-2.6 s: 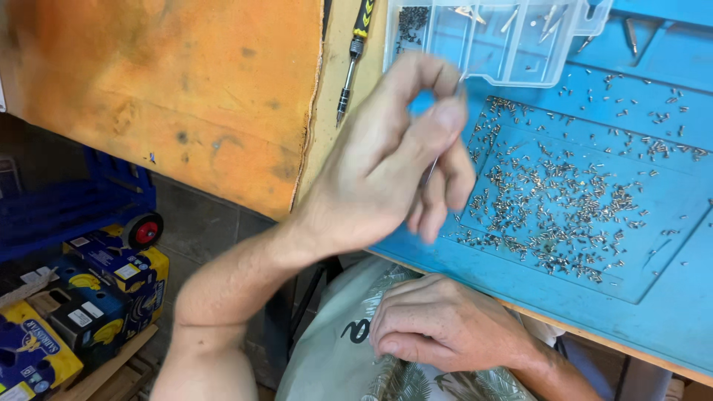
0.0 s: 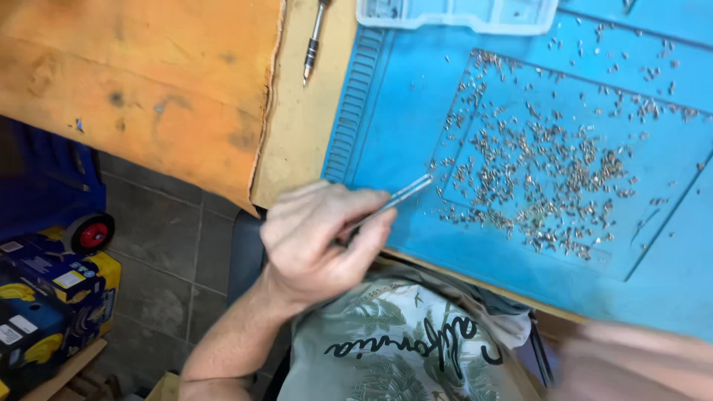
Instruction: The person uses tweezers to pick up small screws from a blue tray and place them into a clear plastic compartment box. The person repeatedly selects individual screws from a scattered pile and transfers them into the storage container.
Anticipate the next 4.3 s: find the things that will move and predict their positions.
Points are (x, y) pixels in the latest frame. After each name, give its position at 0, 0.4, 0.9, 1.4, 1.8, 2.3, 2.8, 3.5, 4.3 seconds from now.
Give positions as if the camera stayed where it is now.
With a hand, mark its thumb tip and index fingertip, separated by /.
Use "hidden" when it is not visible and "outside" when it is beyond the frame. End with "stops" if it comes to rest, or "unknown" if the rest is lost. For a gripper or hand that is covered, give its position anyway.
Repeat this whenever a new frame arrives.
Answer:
curved metal tweezers: (388, 205) (385, 189) (380, 183) (312, 216) (327, 139) (356, 109) (437, 147) (443, 146) (358, 99)
left hand: (389, 205)/(380, 200) (380, 202)/(375, 192) (372, 199)/(370, 190) (303, 228)/(307, 212) (313, 156)/(312, 142) (353, 132)/(334, 113) (432, 150)/(425, 147) (431, 151)/(426, 151) (339, 117)/(369, 96)
right hand: (499, 352)/outside (393, 291)/(440, 317) (394, 279)/(432, 314) (388, 288)/(424, 313) (400, 305)/(432, 323) (422, 313)/(458, 339) (407, 299)/(438, 331) (406, 296)/(437, 327) (404, 306)/(437, 331)

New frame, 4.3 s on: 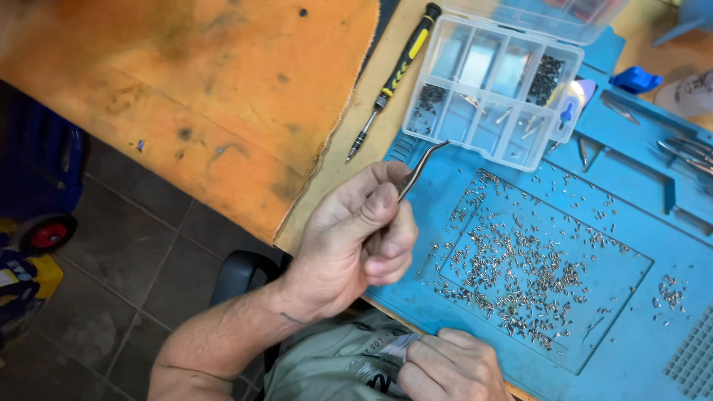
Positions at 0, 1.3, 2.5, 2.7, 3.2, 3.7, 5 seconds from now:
curved metal tweezers: (408, 186) (553, 81) (434, 258) (436, 257) (444, 258) (442, 255) (628, 321)
left hand: (393, 196)/(413, 185) (530, 117)/(539, 94) (425, 263)/(425, 257) (430, 261)/(428, 256) (434, 260)/(434, 255) (432, 256)/(431, 256) (622, 322)/(616, 306)
right hand: (404, 358)/(426, 388) (434, 376)/(437, 399) (421, 368)/(424, 386) (420, 364)/(425, 387) (422, 367)/(426, 388) (424, 367)/(427, 388) (415, 359)/(427, 380)

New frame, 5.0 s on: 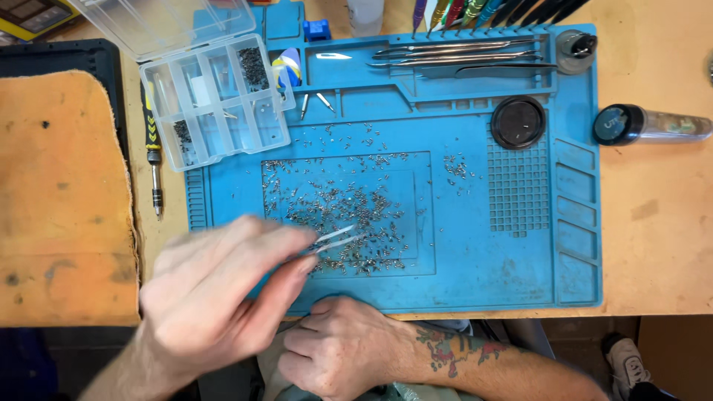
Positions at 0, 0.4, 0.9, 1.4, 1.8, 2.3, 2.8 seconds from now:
curved metal tweezers: (321, 244) (260, 273) (266, 271) (260, 268) (251, 265) stops
left hand: (309, 250)/(309, 238) (247, 279)/(253, 270) (253, 280)/(261, 269) (247, 273)/(254, 269) (240, 268)/(247, 270) (236, 267)/(244, 267) (235, 286)/(247, 273)
right hand: (292, 356)/(314, 367) (278, 361)/(306, 371) (274, 356)/(304, 371) (274, 357)/(306, 370) (272, 358)/(305, 372) stops

